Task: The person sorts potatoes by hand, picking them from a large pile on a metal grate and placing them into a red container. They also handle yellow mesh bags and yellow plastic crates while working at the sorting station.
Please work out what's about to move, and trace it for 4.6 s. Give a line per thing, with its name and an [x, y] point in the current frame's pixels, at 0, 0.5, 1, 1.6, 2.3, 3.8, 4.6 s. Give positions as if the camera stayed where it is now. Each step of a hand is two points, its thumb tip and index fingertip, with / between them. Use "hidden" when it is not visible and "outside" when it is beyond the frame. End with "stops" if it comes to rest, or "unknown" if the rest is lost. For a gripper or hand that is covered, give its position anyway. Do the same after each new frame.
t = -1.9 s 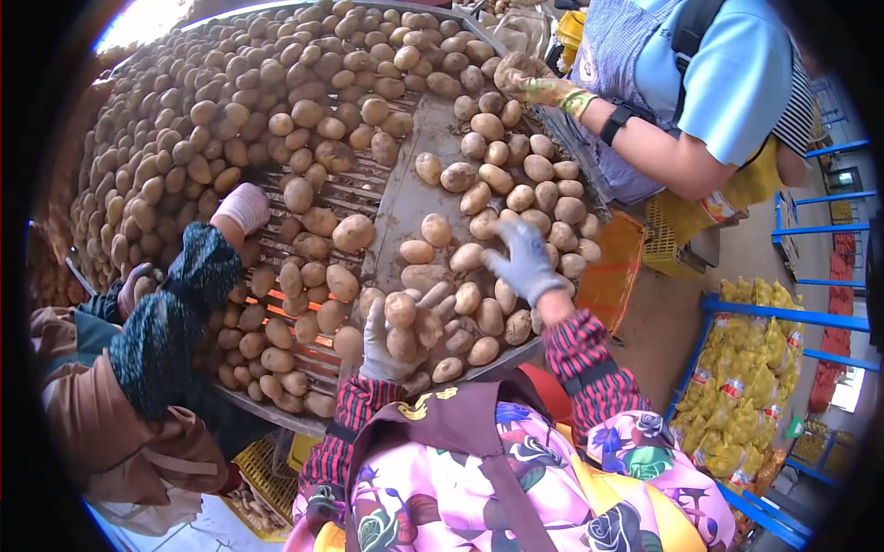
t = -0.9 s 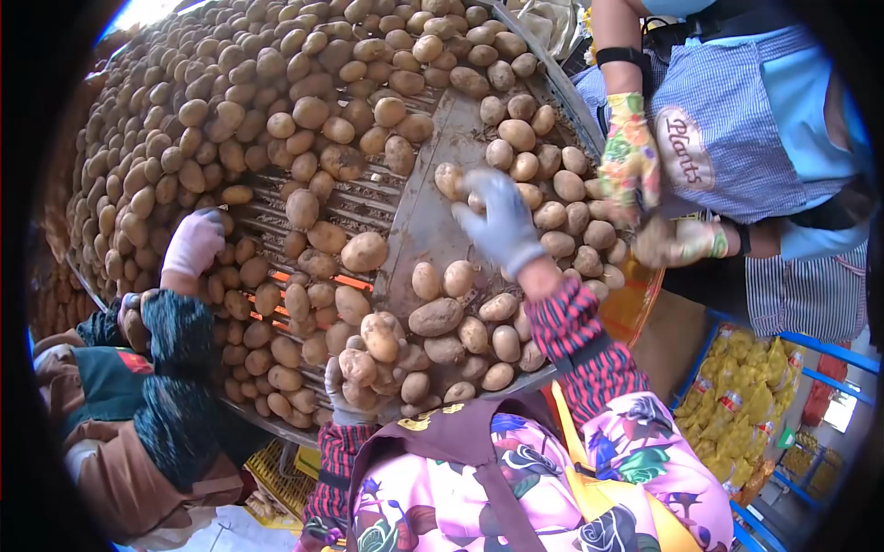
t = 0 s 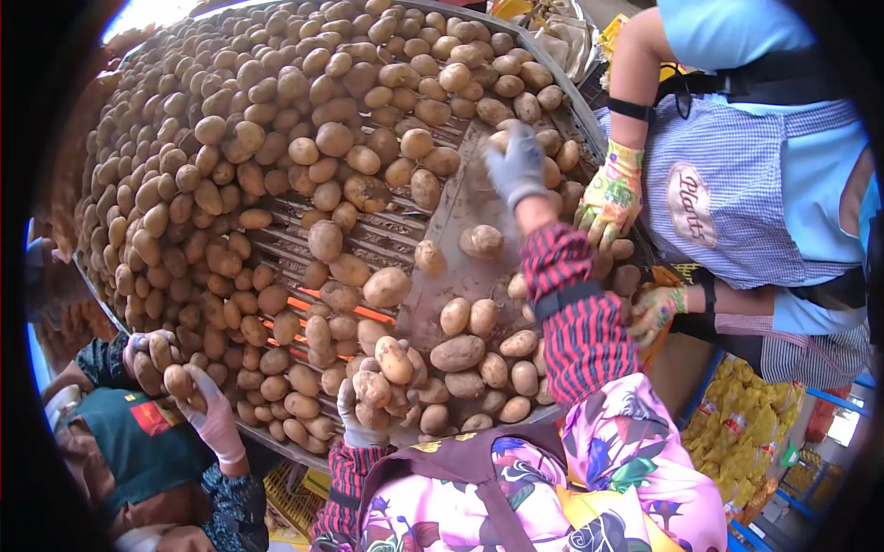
bunch of potatoes: [384, 379] [382, 328] [495, 406] hidden hidden hidden hidden
bunch of potatoes: hidden hidden hidden hidden hidden [411, 254] [355, 285]
blemished potato: [481, 241] [478, 198] [509, 260] [509, 260] hidden hidden hidden
left hand: [336, 387]/[344, 344] [395, 337]/[387, 301] [489, 411]/[508, 382] [580, 506]/[584, 488] [454, 358]/[451, 327] [380, 240]/[411, 222] [326, 266]/[362, 244]
right hand: [481, 152]/[493, 135] [451, 210]/[462, 195] [505, 429]/[529, 380] [594, 486]/[584, 479] [466, 397]/[468, 361] [420, 241]/[411, 195] [421, 138]/[420, 136]

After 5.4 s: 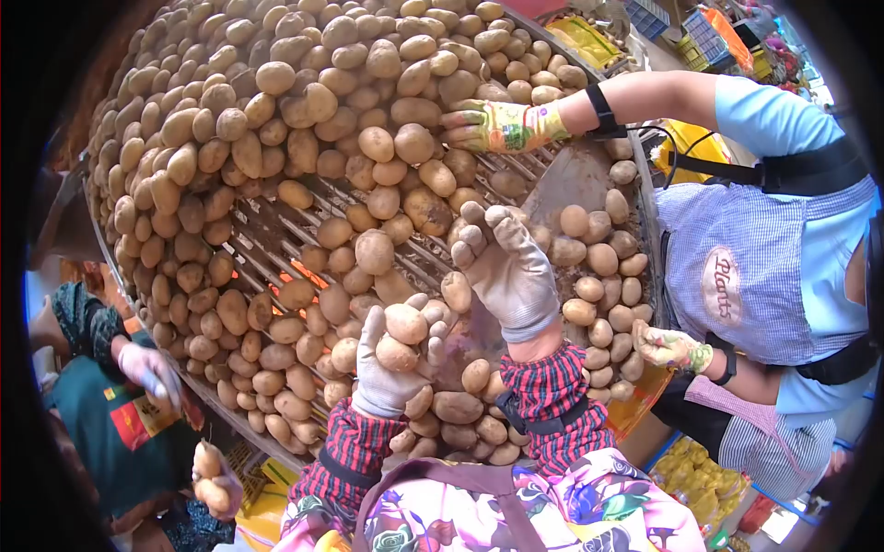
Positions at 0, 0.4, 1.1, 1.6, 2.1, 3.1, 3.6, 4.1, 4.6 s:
bunch of potatoes: [402, 338] [380, 347] [340, 349] [337, 344] [354, 360] [342, 454] [503, 539] hidden hidden
small handful of potatoes: hidden hidden hidden hidden hidden [431, 341] [558, 528] hidden hidden
left hand: [371, 308]/[418, 296] [350, 320]/[391, 307] [307, 326]/[346, 306] [303, 321]/[342, 296] [307, 341]/[348, 316] [299, 439]/[359, 418] [519, 525]/[534, 532] [538, 480]/[539, 482] [422, 434]/[431, 422]
right hand: [509, 223]/[499, 214] [423, 191]/[448, 140] [411, 195]/[407, 162] [393, 234]/[382, 195] [431, 169]/[447, 149] [424, 361]/[432, 321] [576, 532]/[568, 518] [553, 482]/[549, 475] [450, 348]/[464, 315]

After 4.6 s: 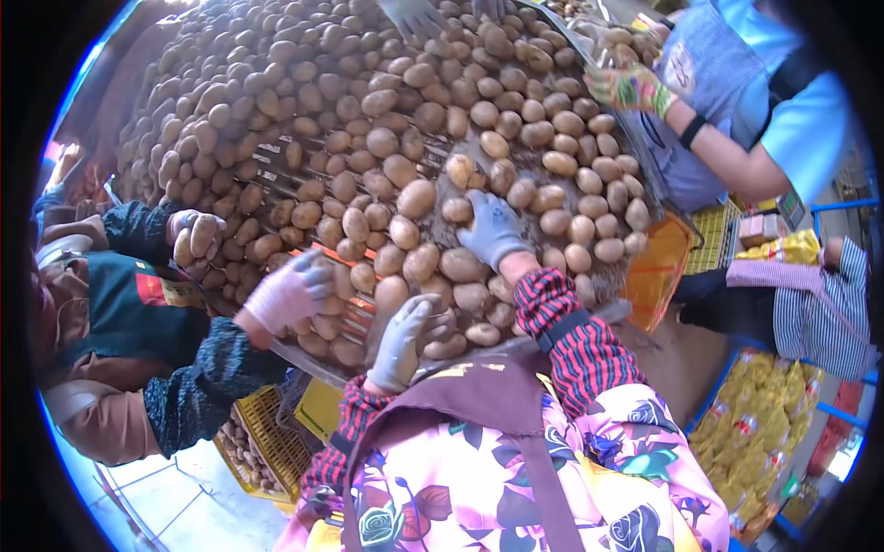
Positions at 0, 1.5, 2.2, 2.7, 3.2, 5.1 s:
bunch of potatoes: hidden [420, 280] [403, 230] [379, 251] [385, 237] [433, 190]
left hand: [426, 303]/[439, 298] [369, 255]/[428, 239] [350, 207]/[414, 185] [331, 233]/[388, 212] [340, 218]/[392, 199] [437, 201]/[413, 165]
right hand: [461, 231]/[471, 196] [453, 194]/[452, 163] [488, 149]/[482, 136] [478, 190]/[466, 160] [446, 197]/[423, 174] [453, 166]/[467, 130]

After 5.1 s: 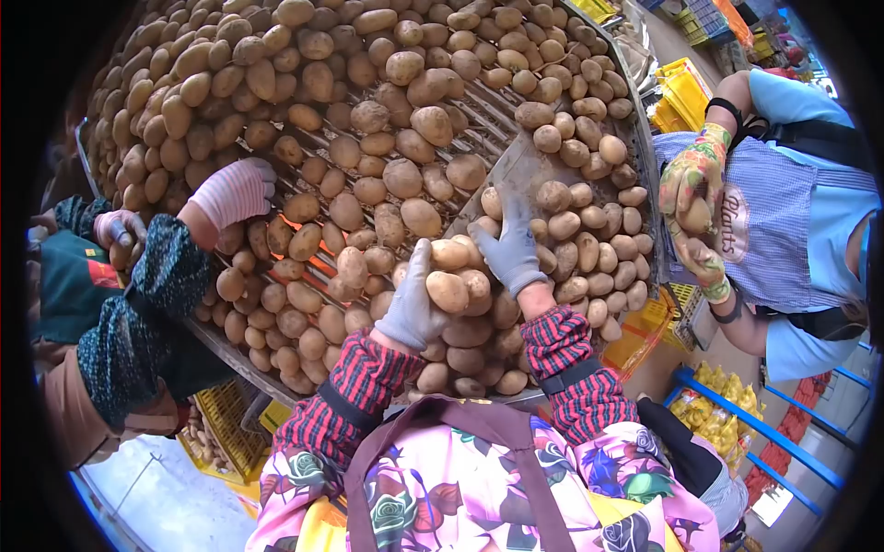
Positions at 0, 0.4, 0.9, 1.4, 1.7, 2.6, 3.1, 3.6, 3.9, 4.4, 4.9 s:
bunch of potatoes: [457, 275] [449, 276] [452, 312] [570, 371] [574, 365] hidden hidden hidden hidden hidden hidden
bunch of potatoes: hidden hidden hidden hidden hidden hidden [403, 186] [378, 167] [360, 198] [320, 268] [293, 240]
pale oval potato: [493, 203] [462, 205] [462, 217] [619, 342] [578, 344] hidden hidden hidden hidden hidden hidden
left hand: [460, 290]/[437, 232] [469, 297]/[442, 238] [453, 304]/[462, 258] [589, 364]/[592, 367] [588, 362]/[578, 368] [357, 253]/[388, 230] [404, 148]/[413, 124] [351, 147]/[393, 134] [328, 183]/[370, 166] [341, 261]/[323, 241] [254, 242]/[282, 200]
right hand: [475, 225]/[500, 186] [452, 224]/[465, 186] [453, 242]/[469, 196] [605, 361]/[628, 346] [593, 361]/[591, 351] [433, 129]/[426, 117] [449, 103]/[444, 85] [489, 102]/[483, 87] [478, 140]/[482, 113] [344, 105]/[347, 82] [291, 163]/[287, 137]

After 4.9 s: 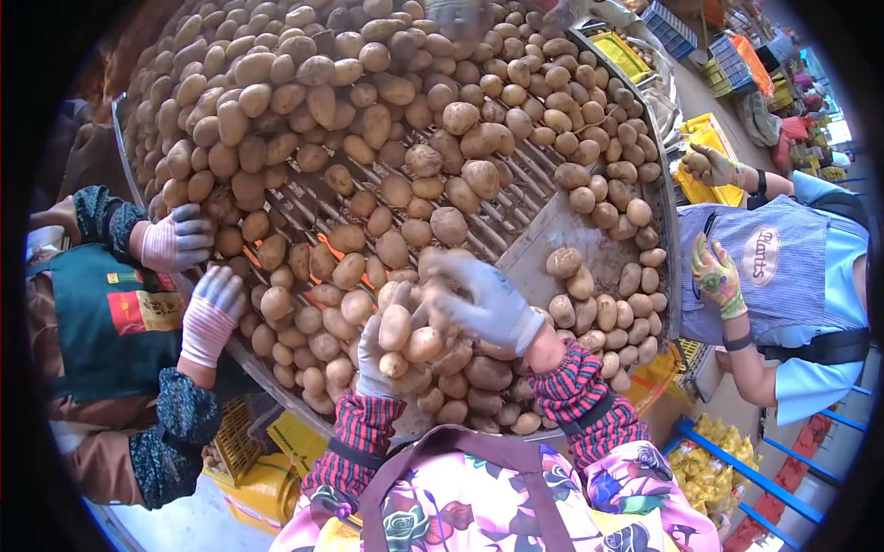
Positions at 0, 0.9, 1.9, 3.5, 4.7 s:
bunch of potatoes: [407, 338] [378, 340] [344, 353] [475, 344] hidden
left hand: [367, 317]/[410, 295] [332, 329]/[371, 298] [304, 343]/[334, 311] [490, 323]/[517, 343] [282, 194]/[275, 190]
right hand: [445, 282]/[443, 246] [416, 207]/[414, 173] [389, 229]/[355, 220] [563, 405]/[576, 384] [320, 163]/[320, 156]

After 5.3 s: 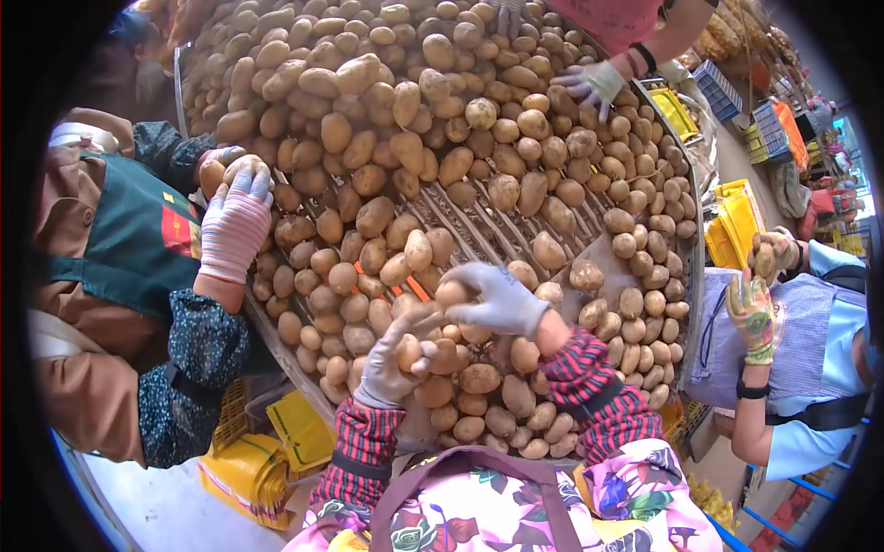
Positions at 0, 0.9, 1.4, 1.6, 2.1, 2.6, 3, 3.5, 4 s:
bunch of potatoes: [409, 353] [366, 339] [381, 376] [378, 386] [362, 428] [360, 427] [343, 438] [361, 437] [506, 498]
small handful of potatoes: hidden hidden hidden hidden hidden hidden hidden [478, 321] [573, 521]
left hand: [393, 323]/[425, 309] [336, 326]/[373, 307] [353, 370]/[394, 349] [334, 369]/[372, 348] [333, 409]/[371, 372] [317, 408]/[347, 380] [305, 436]/[325, 410] [318, 431]/[346, 407] [520, 481]/[532, 488]
right hand: [452, 314]/[447, 284] [474, 245]/[476, 216] [444, 348]/[450, 311] [402, 310]/[404, 274] [425, 294]/[423, 280] [467, 317]/[460, 304] [468, 335]/[442, 312] [471, 334]/[470, 305] [582, 530]/[581, 514]

